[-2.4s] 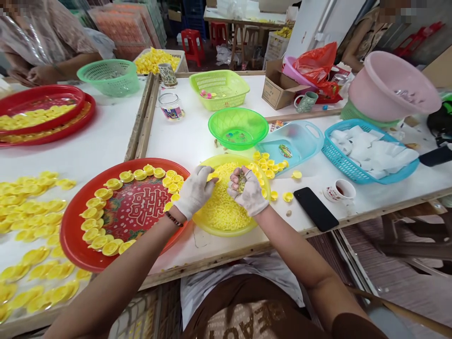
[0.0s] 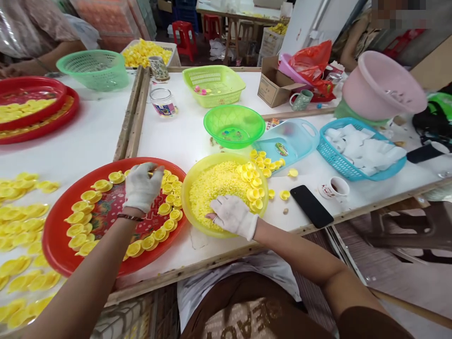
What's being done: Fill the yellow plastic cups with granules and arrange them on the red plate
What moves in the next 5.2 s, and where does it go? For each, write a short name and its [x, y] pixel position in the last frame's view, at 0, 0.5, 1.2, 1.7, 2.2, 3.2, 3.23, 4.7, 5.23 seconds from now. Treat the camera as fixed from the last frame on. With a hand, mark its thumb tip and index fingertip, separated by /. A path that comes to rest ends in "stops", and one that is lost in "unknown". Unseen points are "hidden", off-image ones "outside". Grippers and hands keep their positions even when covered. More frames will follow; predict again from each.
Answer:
yellow plastic cup: [165, 175] [151, 181] stops
yellow plastic cup: hidden [242, 166] [228, 190] [224, 189] [225, 193] [207, 188] [208, 189] [135, 181] [140, 181]
left hand: [163, 168]/[161, 169] [240, 164]/[237, 165] [229, 187]/[226, 189] [224, 186]/[221, 186] [226, 190]/[222, 191] [207, 183]/[206, 183] [207, 183]/[206, 184] [143, 176]/[141, 179] [238, 163]/[235, 165]
right hand: [206, 216]/[214, 210] [205, 205]/[218, 211] [245, 150]/[237, 167] [225, 170]/[227, 182] [236, 158]/[233, 169] [218, 192]/[218, 192] [218, 191]/[218, 192] [205, 217]/[213, 208] [209, 202]/[214, 207]

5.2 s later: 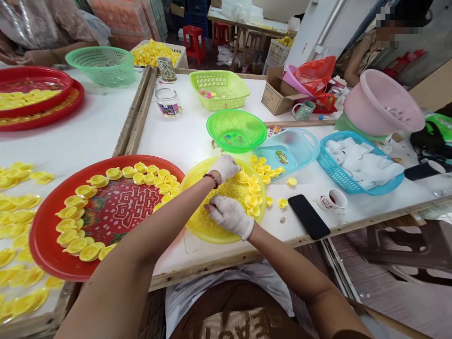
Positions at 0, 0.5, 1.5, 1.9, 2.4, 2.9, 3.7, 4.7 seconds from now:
yellow plastic cup: [240, 174] [226, 194] [217, 194] [212, 193] [139, 182] [123, 187] [94, 197] hidden
yellow plastic cup: hidden hidden hidden hidden hidden hidden [237, 175] [135, 202]
left hand: [238, 168]/[234, 170] [226, 189]/[221, 191] [220, 184]/[212, 189] [213, 184]/[208, 190] [142, 178]/[142, 185] unknown
right hand: [206, 206]/[211, 211] [239, 162]/[237, 173] [218, 184]/[223, 185] [219, 185]/[221, 186] [221, 193]/[220, 196] [206, 214]/[211, 206] [209, 215]/[209, 215] [205, 212]/[206, 205]

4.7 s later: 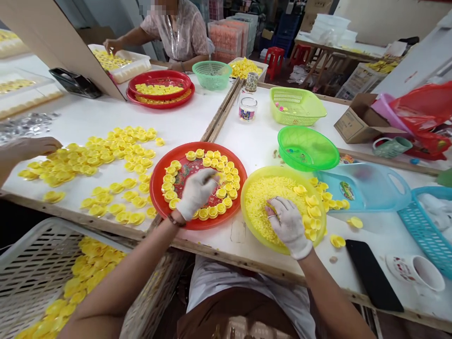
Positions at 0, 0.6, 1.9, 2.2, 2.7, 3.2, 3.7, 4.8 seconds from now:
yellow plastic cup: [220, 177] [271, 201] [281, 201] [281, 202] [278, 202] [276, 202] [258, 186] hidden
left hand: [219, 177]/[220, 176] [270, 197]/[270, 204] [281, 197]/[276, 199] [279, 197]/[274, 201] [277, 200]/[271, 207] [275, 195]/[271, 202] [255, 181]/[254, 186] [227, 232]/[226, 235]
right hand: [267, 209]/[266, 203] [298, 183]/[293, 196] [284, 200]/[286, 199] [292, 199]/[288, 204] [283, 203]/[282, 202] unknown

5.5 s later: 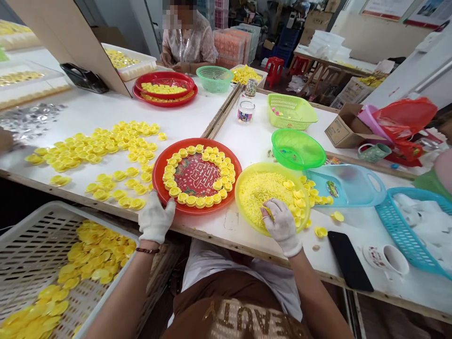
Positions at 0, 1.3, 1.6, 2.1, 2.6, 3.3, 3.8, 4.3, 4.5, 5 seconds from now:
round red plate with printed pattern: [197, 175] [185, 182] [199, 179] stops
yellow plastic cup: hidden hidden [295, 211] [268, 194] [254, 187] [276, 199] [272, 195] [230, 172] [220, 171] hidden
left hand: [172, 198]/[161, 194] [177, 151]/[187, 142] [221, 154]/[225, 148] [271, 195]/[266, 195] [255, 187]/[253, 184] [277, 195]/[272, 201] [272, 191]/[266, 196] [232, 170]/[230, 172] [218, 169]/[216, 172] [270, 171]/[267, 175]
right hand: [264, 211]/[260, 206] [277, 210]/[280, 200] [294, 208]/[295, 209] [271, 205]/[273, 191] [257, 199]/[262, 208] [305, 168]/[294, 180] [281, 182]/[281, 191] [275, 190]/[273, 199] [264, 195]/[262, 201] [254, 200]/[257, 203]

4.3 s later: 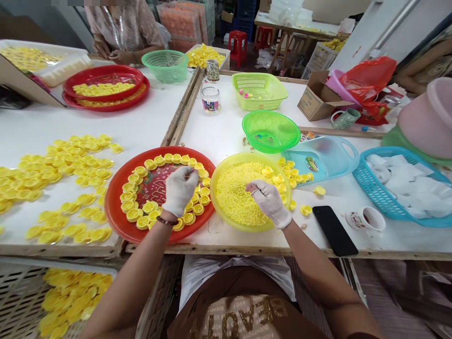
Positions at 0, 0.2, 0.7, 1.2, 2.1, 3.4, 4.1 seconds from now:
yellow plastic cup: hidden hidden [270, 171] [256, 165] [253, 189] [190, 173] hidden
left hand: [199, 173]/[198, 176] [186, 173]/[186, 177] [241, 164]/[240, 169] [250, 162]/[247, 164] [252, 183]/[246, 191] [189, 169]/[188, 174] [278, 171]/[275, 171]
right hand: [248, 186]/[249, 195] [239, 193]/[239, 199] [231, 200]/[237, 200] [245, 183]/[251, 195] [268, 159]/[264, 173] [228, 205]/[237, 196] [235, 199]/[236, 200]

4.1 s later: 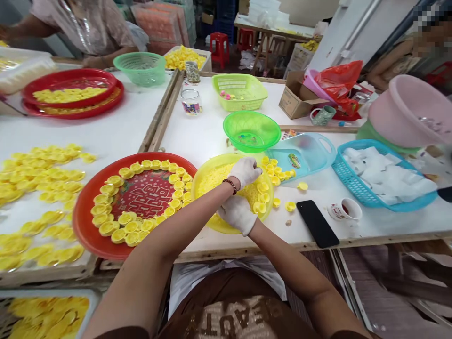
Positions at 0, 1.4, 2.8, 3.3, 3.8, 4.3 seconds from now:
yellow plastic cup: [261, 176] [218, 187] hidden hidden hidden hidden
yellow plastic cup: hidden hidden [265, 190] [224, 183] [231, 191] [169, 174]
left hand: [258, 171]/[254, 171] [217, 181]/[213, 187] [266, 182]/[260, 184] [225, 178]/[221, 182] [232, 185]/[228, 193] [171, 171]/[170, 178]
right hand: [216, 203]/[218, 204] [221, 179]/[222, 186] unknown

